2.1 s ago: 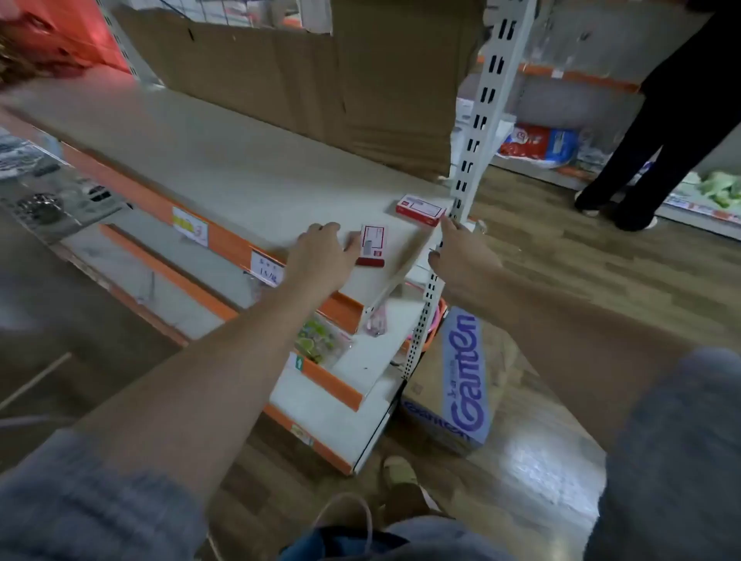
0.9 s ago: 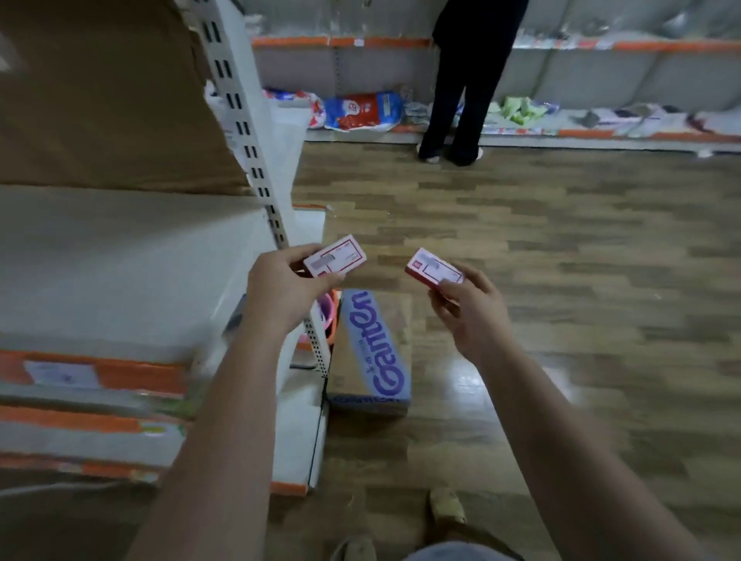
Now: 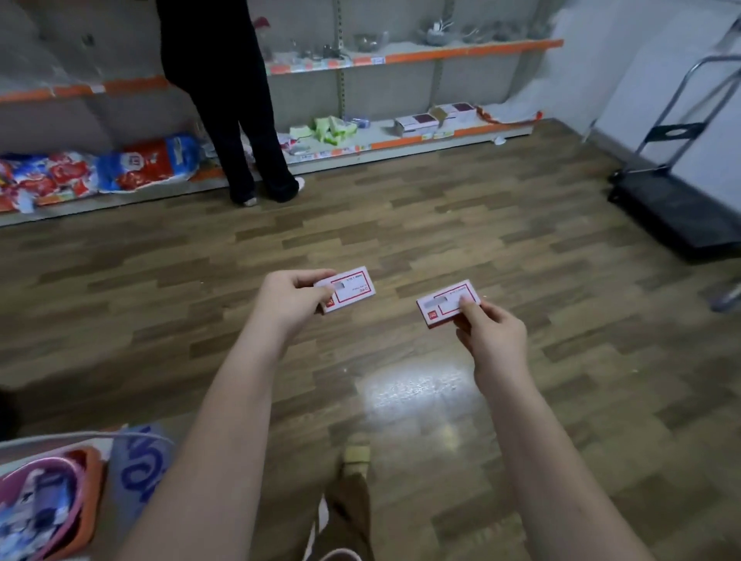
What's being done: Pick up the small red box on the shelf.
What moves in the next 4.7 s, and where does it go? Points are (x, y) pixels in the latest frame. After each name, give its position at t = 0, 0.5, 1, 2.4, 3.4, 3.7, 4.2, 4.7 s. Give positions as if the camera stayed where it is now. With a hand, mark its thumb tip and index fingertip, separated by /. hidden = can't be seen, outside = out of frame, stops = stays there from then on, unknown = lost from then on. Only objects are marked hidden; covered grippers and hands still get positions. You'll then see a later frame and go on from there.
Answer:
small red and white box: (346, 288) (430, 116) (465, 69) outside outside outside outside outside
small red and white box: (448, 303) (491, 128) (514, 66) outside outside outside outside outside
left hand: (334, 287)/(337, 270) (417, 115)/(425, 109) (456, 69)/(459, 65) outside outside outside outside outside
right hand: (461, 297)/(459, 299) (502, 132)/(497, 129) (518, 73)/(519, 71) outside outside outside outside outside

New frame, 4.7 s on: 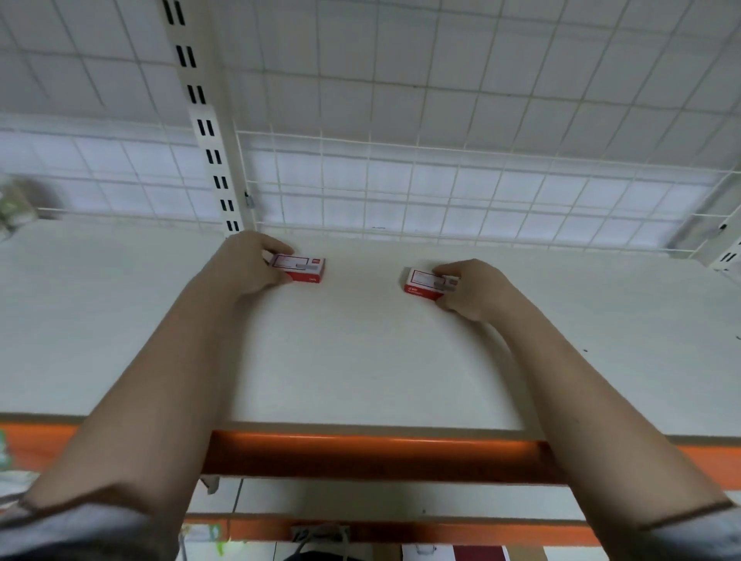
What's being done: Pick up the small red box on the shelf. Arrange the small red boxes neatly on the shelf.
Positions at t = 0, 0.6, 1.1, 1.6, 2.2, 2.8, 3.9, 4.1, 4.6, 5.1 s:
small red and white box: (298, 267) (296, 248) stops
small red and white box: (430, 283) (369, 249) (345, 247) stops
left hand: (288, 276)/(291, 248) (288, 254)/(283, 233) (285, 253)/(283, 233) (272, 233)/(280, 231) (395, 246)/(404, 242) outside outside outside outside outside
right hand: (443, 292)/(433, 265) (382, 253)/(374, 240) (359, 252)/(351, 240) (374, 252)/(373, 235) (541, 313)/(537, 290) outside outside outside outside outside

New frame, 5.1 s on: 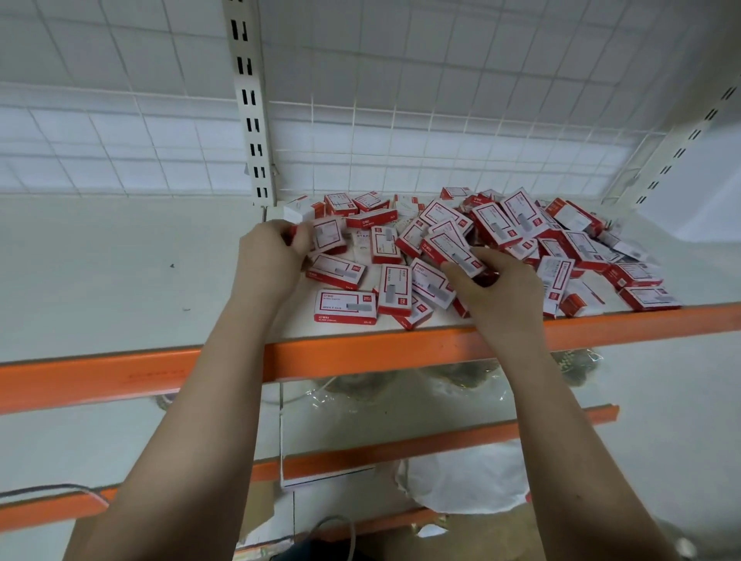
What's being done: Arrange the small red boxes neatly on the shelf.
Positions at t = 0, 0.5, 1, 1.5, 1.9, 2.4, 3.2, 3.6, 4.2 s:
small red and white box: (325, 236) (162, 292) outside outside outside outside outside outside outside
small red and white box: (453, 253) (317, 286) outside outside outside outside outside outside outside
left hand: (304, 221)/(302, 248) (121, 293)/(141, 270) outside outside outside outside outside outside outside
right hand: (444, 258)/(464, 241) (308, 304)/(328, 265) outside outside outside outside outside outside outside

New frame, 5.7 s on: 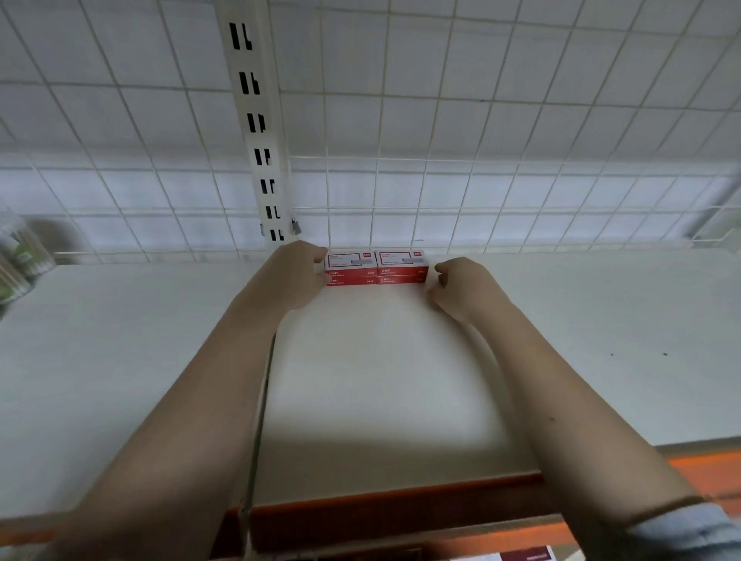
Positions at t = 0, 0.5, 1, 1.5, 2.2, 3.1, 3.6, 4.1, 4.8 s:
small red and white box: hidden hidden hidden outside outside outside outside outside (552, 405)
left hand: (330, 269)/(337, 256) (361, 281)/(360, 280) (657, 350)/(643, 320) outside outside outside outside outside (541, 427)/(510, 382)
right hand: (437, 286)/(437, 268) (519, 354)/(518, 319) outside outside outside outside outside outside outside/(732, 354)

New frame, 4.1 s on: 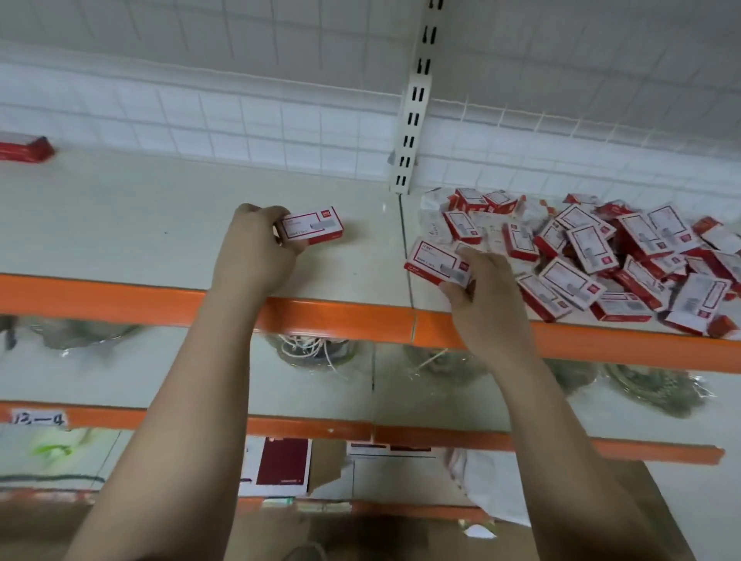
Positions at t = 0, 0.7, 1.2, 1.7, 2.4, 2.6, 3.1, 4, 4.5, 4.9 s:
small red and white box: (311, 226) outside outside outside outside stops
small red and white box: (440, 264) (95, 228) (11, 157) outside (10, 164) outside (10, 165) stops
left hand: (299, 239)/(293, 218) outside outside outside outside outside outside outside/(3, 158) (171, 258)/(203, 249) (346, 265)/(365, 257)
right hand: (445, 274)/(458, 238) (93, 243)/(115, 209) (3, 160)/(22, 138) outside/(16, 162) outside/(37, 149) outside/(13, 164) outside/(44, 148) (29, 248)/(77, 231) (280, 397)/(314, 364) (467, 412)/(477, 381)

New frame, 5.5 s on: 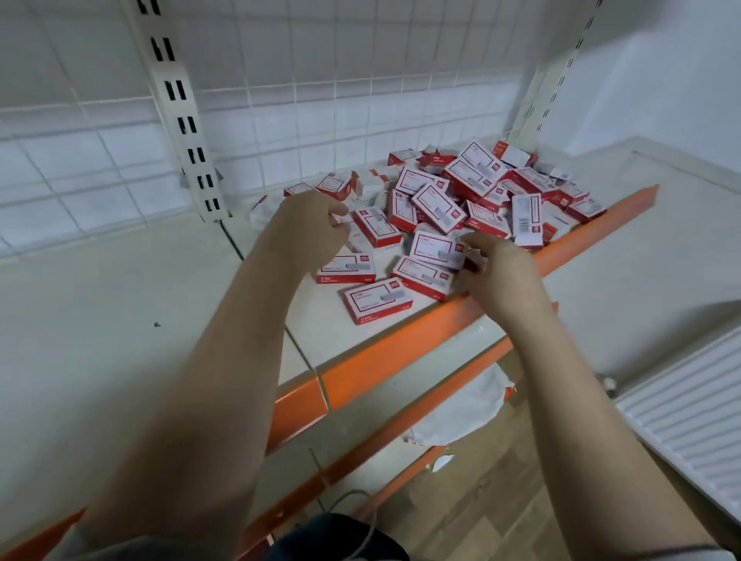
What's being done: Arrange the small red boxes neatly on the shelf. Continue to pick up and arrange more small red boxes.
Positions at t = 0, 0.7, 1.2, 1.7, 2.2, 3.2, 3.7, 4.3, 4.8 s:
small red and white box: (346, 268) (347, 267) (311, 274) (137, 389) outside hidden hidden hidden outside
small red and white box: (438, 250) (441, 222) (430, 234) (335, 293) outside outside outside outside outside
left hand: (345, 219)/(346, 203) (345, 288)/(341, 252) (304, 283)/(294, 254) (134, 409)/(101, 368) outside unknown
right hand: (476, 273)/(461, 233) (446, 242)/(441, 218) (438, 250)/(438, 218) (349, 317)/(348, 283) outside outside outside outside outside

